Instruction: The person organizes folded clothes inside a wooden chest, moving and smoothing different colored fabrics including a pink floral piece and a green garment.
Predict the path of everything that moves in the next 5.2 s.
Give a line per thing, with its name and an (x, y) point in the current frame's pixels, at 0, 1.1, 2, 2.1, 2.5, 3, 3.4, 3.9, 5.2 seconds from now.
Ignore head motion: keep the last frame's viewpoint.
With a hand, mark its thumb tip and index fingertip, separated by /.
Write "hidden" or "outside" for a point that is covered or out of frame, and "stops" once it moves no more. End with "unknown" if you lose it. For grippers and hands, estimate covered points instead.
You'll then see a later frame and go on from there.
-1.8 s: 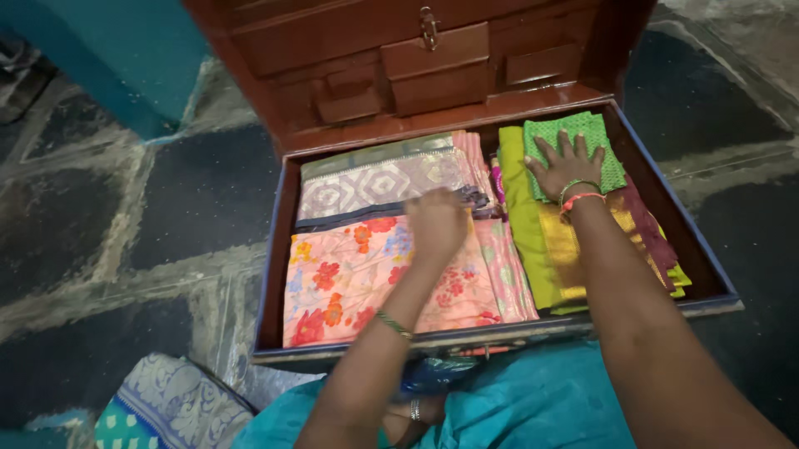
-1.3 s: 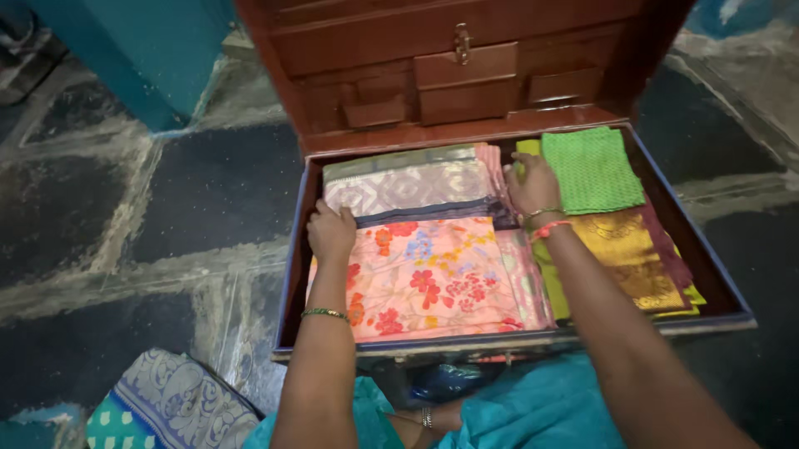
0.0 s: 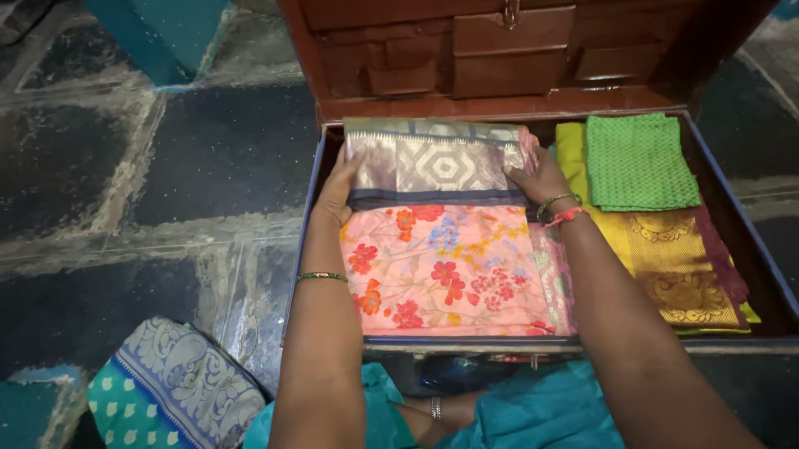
mauve and gold folded saree: (437, 165) (464, 147) (447, 124) (444, 123) (450, 147) (444, 160) (442, 153) (530, 162) (649, 263)
left hand: (367, 156)/(362, 138) (403, 154)/(410, 129) (370, 127)/(359, 110) (371, 119)/(351, 110) (378, 137)/(351, 124) (359, 156)/(339, 178) (368, 150)/(358, 140) (427, 167)/(405, 145) (379, 269)/(337, 255)
right hand: (509, 172)/(529, 149) (520, 167)/(557, 150) (529, 147)/(531, 129) (525, 143)/(527, 123) (535, 147)/(522, 147) (512, 161)/(522, 139) (513, 157)/(529, 128) (626, 166)/(656, 119) (461, 238)/(458, 199)

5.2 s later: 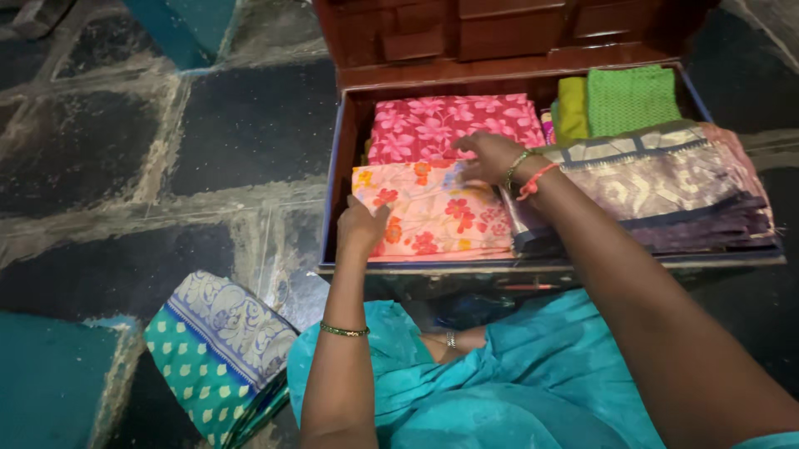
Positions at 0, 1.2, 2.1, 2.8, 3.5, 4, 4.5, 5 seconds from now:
peach-pink floral folded cloth: (431, 210) (418, 198) (384, 117) (443, 116) (437, 109) stops
left hand: (389, 209)/(352, 200) (382, 223)/(376, 187) (333, 110)/(323, 85) (392, 122)/(362, 105) (388, 151)/(386, 136) (379, 138)/(371, 124) (444, 131)/(432, 106) (430, 120)/(412, 105)
right hand: (460, 176)/(457, 143) (471, 197)/(460, 165) (469, 131)/(450, 116) (501, 107)/(522, 90) (494, 130)/(505, 94) (521, 123)/(538, 75) (444, 128)/(451, 106) (466, 124)/(490, 97)

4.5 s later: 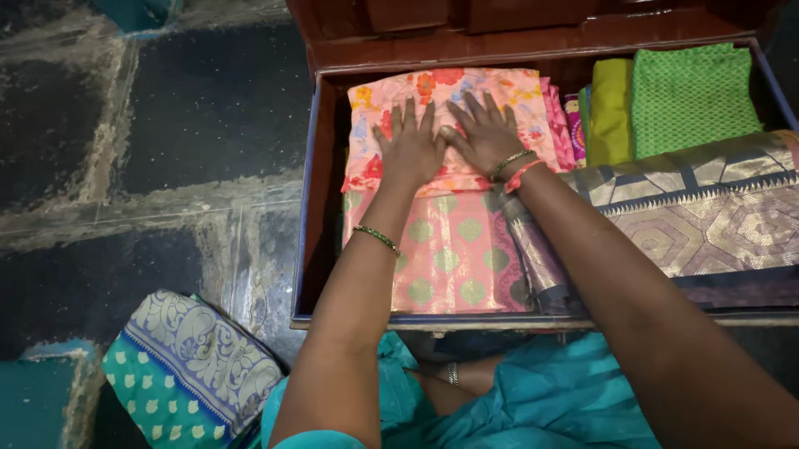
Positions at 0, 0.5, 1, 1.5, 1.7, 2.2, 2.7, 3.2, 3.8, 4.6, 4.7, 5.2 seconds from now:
mauve and gold folded saree: (668, 224) (668, 224) (668, 224) (681, 238) (693, 234) (560, 204) (456, 201) (449, 195) (456, 217) (431, 202) (432, 209) (423, 239)
left hand: (444, 136)/(428, 102) (426, 125)/(403, 103) (496, 156)/(504, 135) (572, 238)/(567, 188) (582, 234)/(575, 193) (487, 216)/(481, 169) (352, 212)/(349, 194) (352, 205)/(330, 179) (360, 210)/(352, 183) (336, 213)/(337, 178) (336, 214)/(332, 176) (316, 220)/(311, 182)
right hand: (444, 135)/(452, 102) (472, 127)/(503, 89) (544, 182)/(575, 176) (603, 197)/(604, 180) (615, 193)/(624, 172) (662, 177)/(665, 133) (560, 154)/(576, 152) (537, 164)/(571, 177) (494, 236)/(537, 167) (507, 256)/(502, 211) (530, 256)/(499, 219) (504, 315)/(467, 284)

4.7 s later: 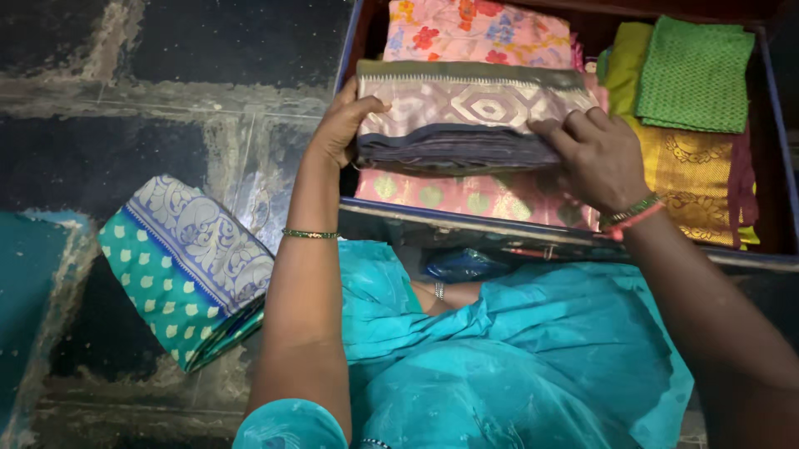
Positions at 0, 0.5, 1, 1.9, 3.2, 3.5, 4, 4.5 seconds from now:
mauve and gold folded saree: (472, 115) (457, 144) (477, 145) (478, 160) stops
left hand: (384, 107)/(383, 74) (360, 115)/(358, 81) (466, 112)/(447, 55) (494, 193)/(476, 110) (379, 203)/(404, 109) (409, 198)/(407, 115) (477, 85)/(475, 45) (479, 69)/(453, 41)
right hand: (554, 165)/(535, 123) (521, 215)/(495, 183) (524, 211)/(502, 179) (498, 219)/(486, 109) (542, 229)/(532, 131) (545, 220)/(535, 128) (488, 44)/(490, 44) (488, 71)/(515, 49)

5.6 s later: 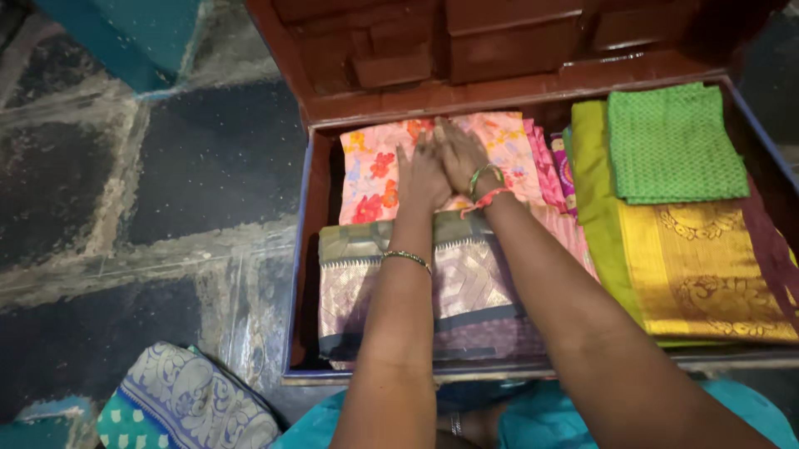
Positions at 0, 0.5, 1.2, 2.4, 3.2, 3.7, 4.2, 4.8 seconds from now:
left hand: (458, 178)/(444, 138) (420, 149)/(394, 123) (388, 151)/(360, 132) (427, 237)/(396, 210) (476, 281)/(468, 231) (446, 346)/(417, 241) (343, 333)/(357, 239) (348, 352)/(357, 241)
right hand: (442, 141)/(439, 123) (453, 142)/(470, 118) (497, 164)/(525, 135) (499, 219)/(525, 193) (437, 265)/(462, 212) (498, 343)/(475, 228) (534, 337)/(506, 225) (531, 339)/(505, 225)

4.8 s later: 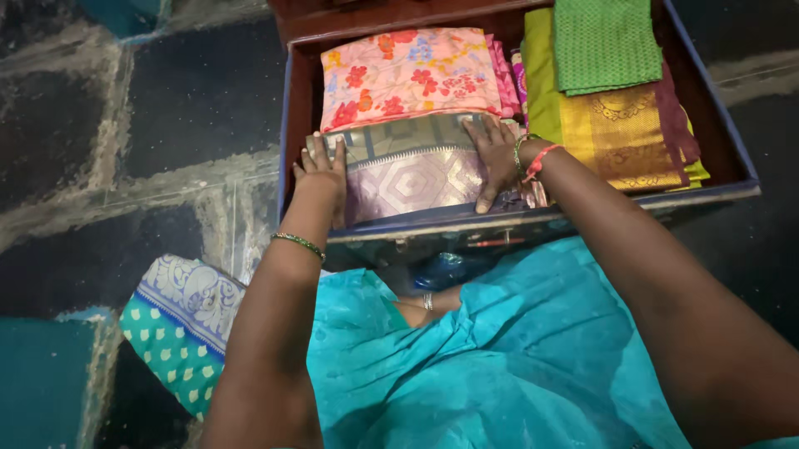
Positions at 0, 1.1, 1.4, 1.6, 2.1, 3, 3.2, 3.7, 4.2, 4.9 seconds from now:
peach-pink floral folded cloth: (408, 77) (408, 77) (408, 77) (408, 77) (402, 75) (398, 74) (395, 63) (400, 75) (403, 74) (403, 66)
left hand: (334, 229)/(337, 136) (450, 169)/(409, 113) (433, 149)/(406, 112) (384, 123)/(379, 112) (370, 101)/(324, 99) (374, 85)/(343, 64) (423, 97)/(384, 51) (377, 110)/(373, 79) (402, 114)/(384, 51) (366, 86)/(371, 60)
right hand: (486, 213)/(465, 122) (488, 218)/(479, 125) (481, 200)/(478, 118) (470, 122)/(484, 112) (445, 88)/(483, 84) (446, 47)/(443, 57) (439, 22)/(428, 23) (460, 53)/(447, 60) (451, 62)/(461, 64) (380, 94)/(386, 32)

